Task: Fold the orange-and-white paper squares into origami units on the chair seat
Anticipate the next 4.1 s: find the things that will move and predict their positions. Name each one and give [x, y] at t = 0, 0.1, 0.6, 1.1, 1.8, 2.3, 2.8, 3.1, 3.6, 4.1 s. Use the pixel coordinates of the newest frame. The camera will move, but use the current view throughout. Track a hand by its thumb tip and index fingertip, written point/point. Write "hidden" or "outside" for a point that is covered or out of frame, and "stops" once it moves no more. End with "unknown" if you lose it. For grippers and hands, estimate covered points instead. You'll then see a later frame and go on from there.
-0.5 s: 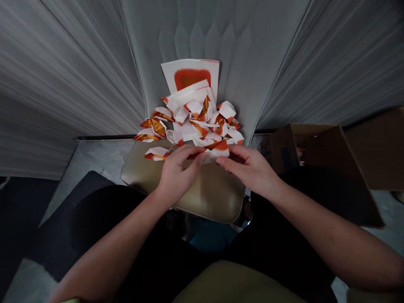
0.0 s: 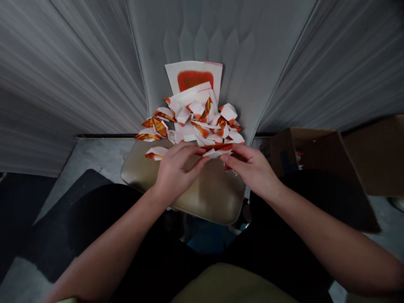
left hand: [208, 157]/[206, 153] [208, 158]/[204, 155] [206, 160]/[206, 155] [202, 159]/[205, 157] [202, 157]/[204, 158] [209, 160]/[206, 155] [209, 160]/[207, 156] [211, 161]/[208, 160] [211, 158]/[203, 148] [204, 157]/[202, 163]
right hand: [218, 156]/[218, 155] [218, 156]/[217, 154] [217, 160]/[213, 154] [216, 163]/[215, 161] [214, 161]/[218, 166] [215, 158]/[225, 168] [215, 159]/[223, 169] [215, 161]/[221, 169] [218, 154]/[218, 154] [213, 155]/[214, 157]

